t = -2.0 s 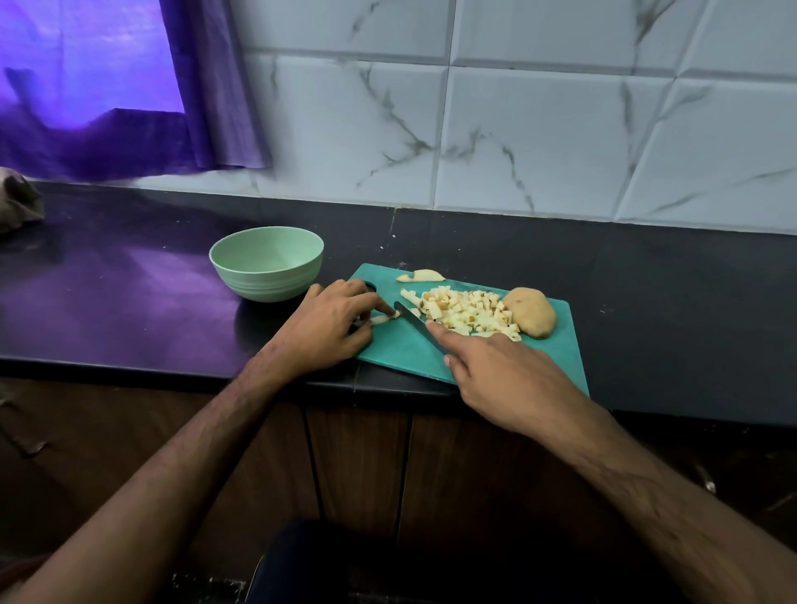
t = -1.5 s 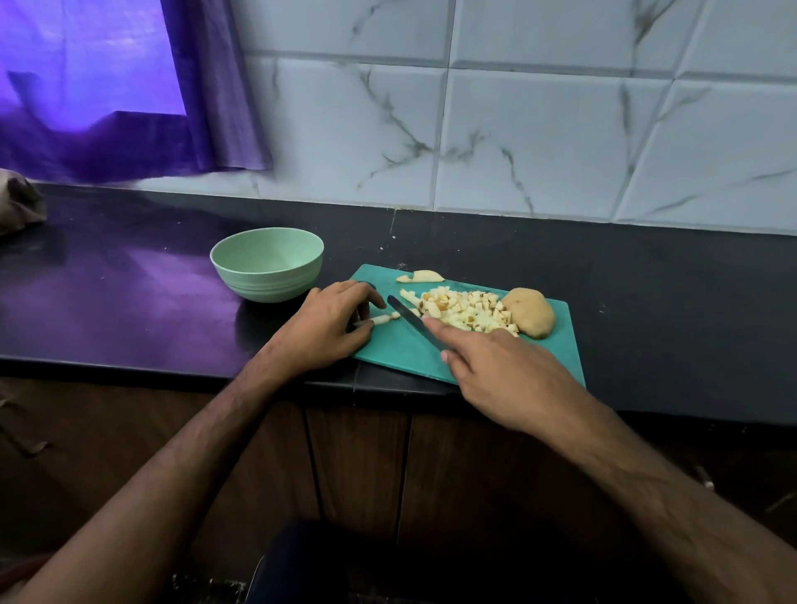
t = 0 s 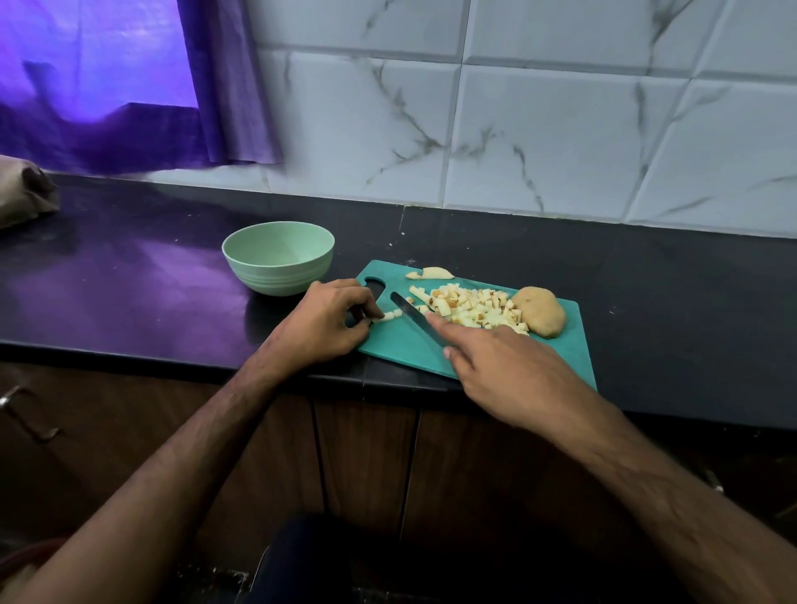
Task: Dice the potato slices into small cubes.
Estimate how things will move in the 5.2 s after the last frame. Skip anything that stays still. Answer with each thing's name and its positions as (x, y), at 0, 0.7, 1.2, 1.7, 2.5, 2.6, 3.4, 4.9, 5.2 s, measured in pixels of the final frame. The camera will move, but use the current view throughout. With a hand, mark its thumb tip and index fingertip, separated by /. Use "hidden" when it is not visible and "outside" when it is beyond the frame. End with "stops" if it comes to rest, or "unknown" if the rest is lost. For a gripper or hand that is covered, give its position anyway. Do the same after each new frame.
knife with black handle: (423, 324) (415, 340) (410, 339) (428, 334) (420, 339) (424, 332) (458, 320) (443, 330) (435, 325)
long potato strip: (421, 294) (421, 294) (421, 294) (421, 294) (429, 294) (427, 285) (396, 312) (407, 311) (410, 310)
left hand: (363, 324)/(377, 321) (369, 322)/(379, 320) (374, 321)/(371, 303) (373, 313)/(377, 298) (421, 290)/(425, 283) (417, 282)/(419, 277) (379, 315)/(390, 301) (405, 316)/(400, 315) (408, 315)/(403, 312)
right hand: (444, 335)/(425, 297) (436, 357)/(417, 313) (433, 357)/(413, 311) (451, 351)/(428, 311) (442, 355)/(422, 315) (444, 346)/(425, 309) (474, 330)/(456, 298) (463, 345)/(446, 304) (453, 337)/(436, 302)

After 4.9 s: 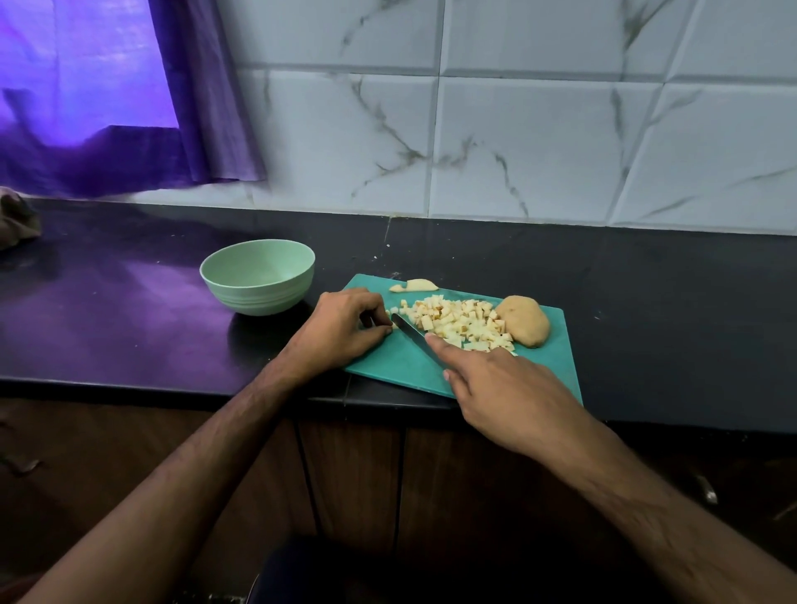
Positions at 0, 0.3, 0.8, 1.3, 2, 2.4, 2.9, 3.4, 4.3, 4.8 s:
knife with black handle: (423, 345) (416, 340) (412, 346) (416, 343) (412, 343) (413, 345) (416, 339) (414, 337) (401, 347) (402, 350)
long potato strip: (389, 326) (391, 325) (391, 325) (368, 329) (376, 329) (375, 331) stops
left hand: (388, 330)/(383, 330) (390, 330)/(385, 327) (387, 331)/(378, 310) (360, 336)/(364, 323) (368, 336)/(372, 330) (365, 338)/(370, 334) (348, 343)/(370, 335) (349, 340)/(367, 334) (357, 341)/(367, 337) (361, 341)/(364, 338)
right hand: (444, 360)/(427, 318) (434, 352)/(416, 316) (430, 364)/(414, 321) (435, 361)/(417, 318) (432, 361)/(415, 318) (433, 362)/(415, 319) (438, 354)/(417, 312) (435, 351)/(416, 310) (421, 360)/(403, 322) (420, 365)/(400, 324)

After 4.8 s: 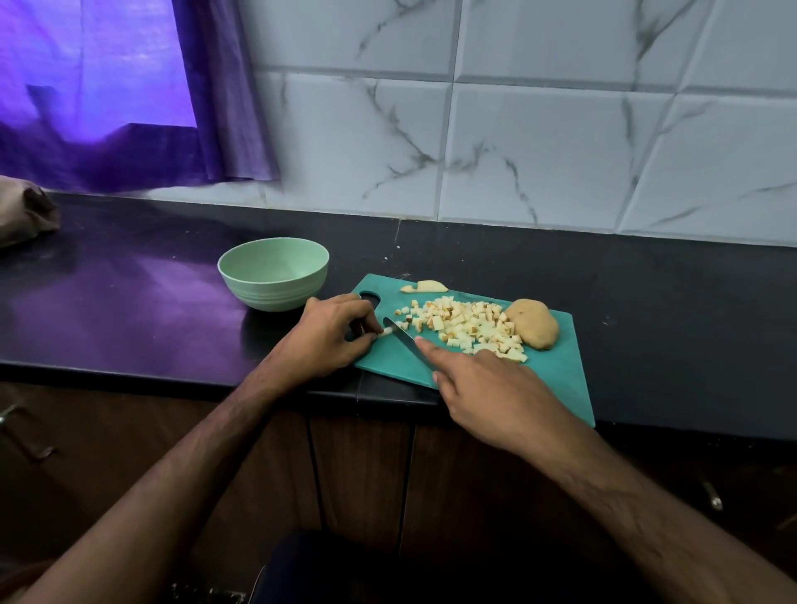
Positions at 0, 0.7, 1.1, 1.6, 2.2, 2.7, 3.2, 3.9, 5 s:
knife with black handle: (415, 347) (415, 342) (407, 348) (402, 353) (500, 286) (500, 286) (503, 287) (500, 287) (450, 339)
flat potato slice: (428, 286) (428, 286) (428, 286) (428, 286) (428, 286) (428, 286) (428, 286) (437, 273) (399, 338)
left hand: (373, 339)/(376, 335) (376, 337)/(375, 335) (376, 339)/(373, 335) (375, 339)/(374, 332) (390, 335)/(396, 309) (408, 324)/(412, 303) (423, 268)/(430, 259) (432, 274)/(437, 270) (391, 344)/(393, 333)
right hand: (432, 363)/(413, 323) (434, 355)/(416, 315) (423, 360)/(407, 319) (418, 368)/(402, 325) (522, 306)/(508, 266) (520, 310)/(510, 270) (522, 309)/(513, 269) (519, 310)/(512, 269) (465, 354)/(440, 317)

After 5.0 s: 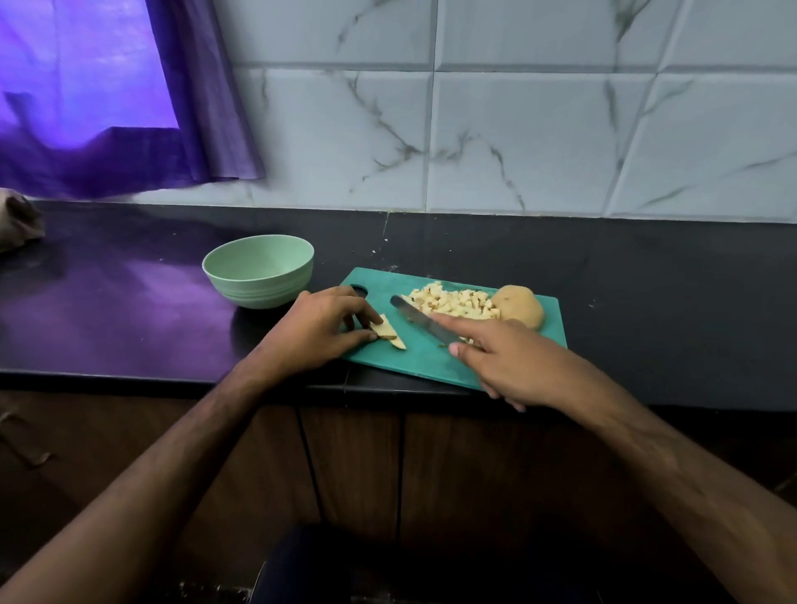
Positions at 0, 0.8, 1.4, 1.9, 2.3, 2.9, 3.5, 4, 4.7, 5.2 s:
knife with black handle: (433, 328) (410, 332) (427, 347) (434, 358) (435, 357) (455, 369) (425, 333) (420, 327) (407, 334) (427, 351)
flat potato slice: (385, 329) (393, 329) (391, 326) (389, 326) (393, 329) (408, 336) (389, 327) stops
left hand: (377, 335)/(380, 325) (394, 334)/(387, 329) (395, 334)/(383, 329) (392, 335)/(390, 318) (391, 332)/(409, 317) (389, 331)/(407, 323) (389, 337)/(381, 327) (388, 332)/(387, 314) (380, 331)/(375, 327) (380, 328)/(374, 322)
right hand: (449, 341)/(423, 305) (428, 342)/(405, 311) (452, 371)/(424, 328) (462, 386)/(439, 333) (462, 387)/(439, 332) (488, 398)/(459, 345) (445, 346)/(424, 309) (440, 340)/(418, 302) (430, 347)/(404, 311) (456, 377)/(428, 330)

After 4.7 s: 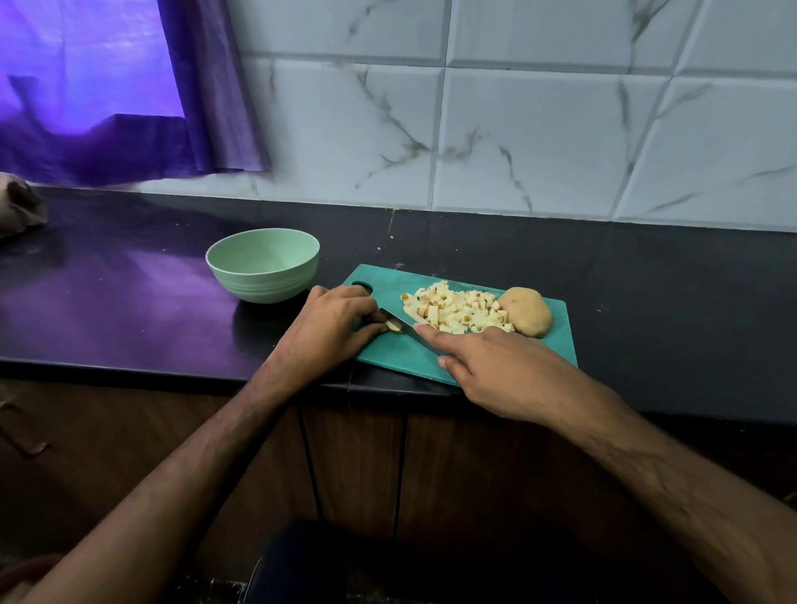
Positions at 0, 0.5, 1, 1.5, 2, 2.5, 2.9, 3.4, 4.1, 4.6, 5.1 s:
knife with black handle: (413, 334) (433, 352) (432, 335) (429, 344) (424, 348) (420, 338) (406, 340) (409, 355) (427, 330) (407, 328) (407, 337)
thin potato strip: hidden hidden hidden (399, 310) (399, 310) (399, 310) (399, 310) (401, 309) (382, 321) stops
left hand: (385, 329)/(380, 326) (385, 327)/(379, 320) (385, 330)/(387, 322) (383, 335)/(387, 331) (385, 336)/(385, 332) (377, 334)/(375, 320) (379, 335)/(372, 320) (376, 311)/(407, 302) (367, 327)/(382, 316) stops
right hand: (436, 348)/(411, 310) (462, 379)/(435, 331) (449, 346)/(427, 311) (450, 365)/(426, 321) (447, 368)/(422, 323) (444, 357)/(420, 312) (424, 353)/(402, 315) (435, 373)/(404, 329) (447, 347)/(426, 305) (427, 341)/(405, 305) (430, 355)/(407, 315)

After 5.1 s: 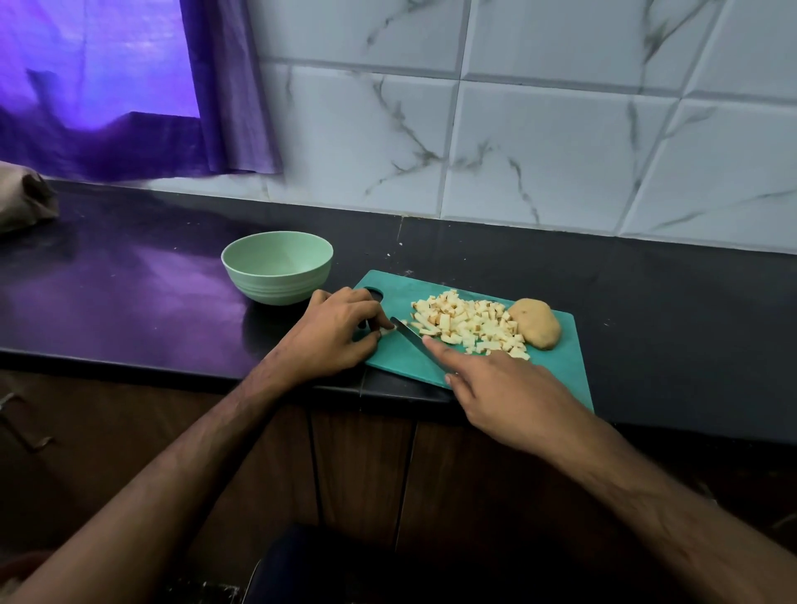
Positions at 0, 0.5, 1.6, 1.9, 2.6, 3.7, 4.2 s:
knife with black handle: (421, 345) (416, 350) (493, 279) (492, 281) (489, 285) (435, 327) (451, 323)
long potato strip: hidden hidden hidden hidden (421, 326) (365, 296) (383, 305)
left hand: (378, 334)/(390, 328) (380, 334)/(377, 329) (394, 318)/(396, 316) (423, 317)/(429, 312) (419, 311)/(431, 316) (336, 305)/(333, 304) (360, 313)/(352, 310)
right hand: (443, 363)/(421, 323) (438, 368)/(416, 325) (509, 301)/(502, 260) (507, 306)/(500, 266) (504, 309)/(500, 267) (456, 340)/(428, 304) (475, 335)/(448, 301)

